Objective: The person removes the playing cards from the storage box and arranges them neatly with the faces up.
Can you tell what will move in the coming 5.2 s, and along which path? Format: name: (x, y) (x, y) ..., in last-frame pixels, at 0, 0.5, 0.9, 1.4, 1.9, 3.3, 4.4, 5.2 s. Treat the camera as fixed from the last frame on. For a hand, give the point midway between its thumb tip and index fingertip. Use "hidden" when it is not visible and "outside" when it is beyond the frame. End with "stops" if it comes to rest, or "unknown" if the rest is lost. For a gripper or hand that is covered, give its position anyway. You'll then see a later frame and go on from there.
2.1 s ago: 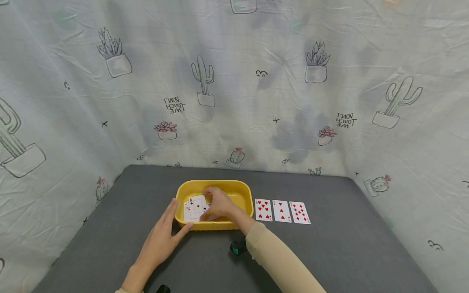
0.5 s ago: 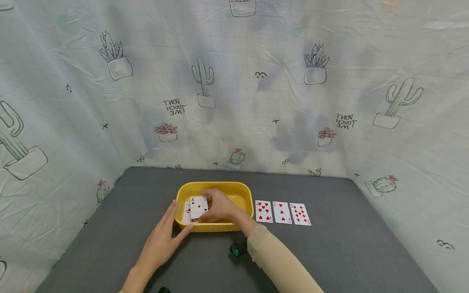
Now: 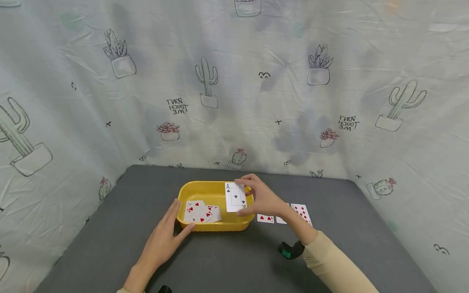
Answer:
three of spades card: (235, 197) (304, 221) (328, 214) (330, 217) stops
four of hearts card: (195, 212) (195, 212) (195, 212) (195, 212) (195, 212) (195, 212) (200, 217) (205, 216)
right hand: (233, 199) (302, 223) (328, 216) (330, 218) (326, 218) (245, 209) (204, 218) (207, 216)

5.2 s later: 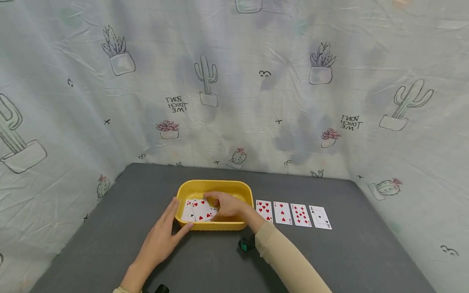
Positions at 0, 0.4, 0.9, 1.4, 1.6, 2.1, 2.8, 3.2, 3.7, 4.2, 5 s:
four of hearts card: (201, 210) (202, 210) (201, 209) (219, 192) (241, 193) (318, 209) (342, 215) (341, 218) stops
right hand: (204, 210) (203, 211) (203, 208) (221, 193) (244, 194) (322, 210) (348, 216) (347, 220) (345, 219) (344, 219) (286, 205)

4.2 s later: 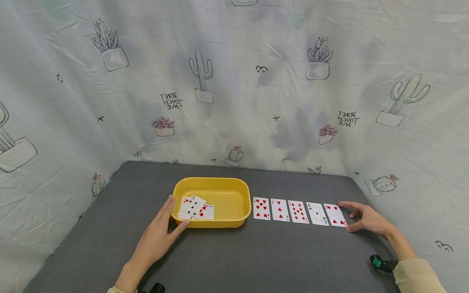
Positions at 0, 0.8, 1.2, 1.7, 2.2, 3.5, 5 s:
six of spades card: (194, 208) (194, 208) (194, 208) (194, 208) (192, 206) (192, 205) (206, 193)
right hand: (341, 217) (282, 203) (232, 206) (202, 203) (196, 208) (194, 206) (207, 193)

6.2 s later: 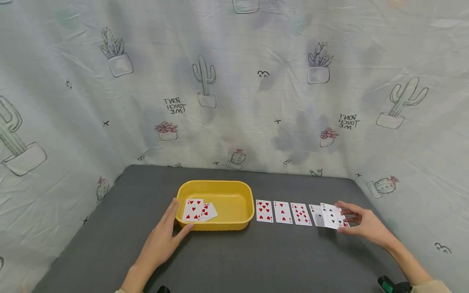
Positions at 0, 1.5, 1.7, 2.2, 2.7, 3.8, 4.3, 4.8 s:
six of spades card: (332, 216) (354, 221) stops
right hand: (336, 218) (360, 220) (362, 218) (340, 209) (298, 210) (197, 205) (197, 212) (197, 210)

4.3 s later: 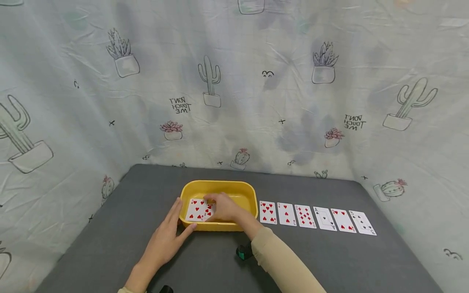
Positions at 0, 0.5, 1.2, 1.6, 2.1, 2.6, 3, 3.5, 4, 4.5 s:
five of hearts card: (196, 210) (197, 209) (197, 208) (198, 211) (207, 201) (253, 199) (271, 222) (277, 244) stops
right hand: (200, 212) (200, 210) (199, 211) (198, 212) (208, 201) (255, 201) (275, 225) (280, 245) (274, 244) (276, 245)

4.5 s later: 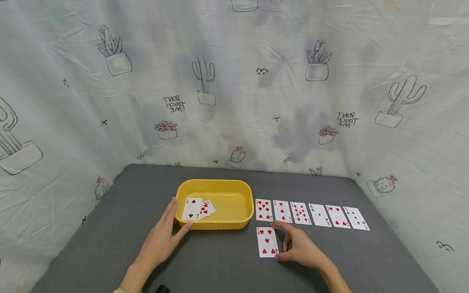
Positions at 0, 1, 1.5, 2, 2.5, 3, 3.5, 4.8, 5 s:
two of clubs card: (192, 209) (192, 209) (192, 209) (192, 209) (193, 208) (193, 208) (194, 208) (199, 194) (212, 184)
right hand: (270, 243) (270, 239) (245, 215) (201, 203) (196, 207) (196, 209) (195, 209) (202, 194) (216, 185)

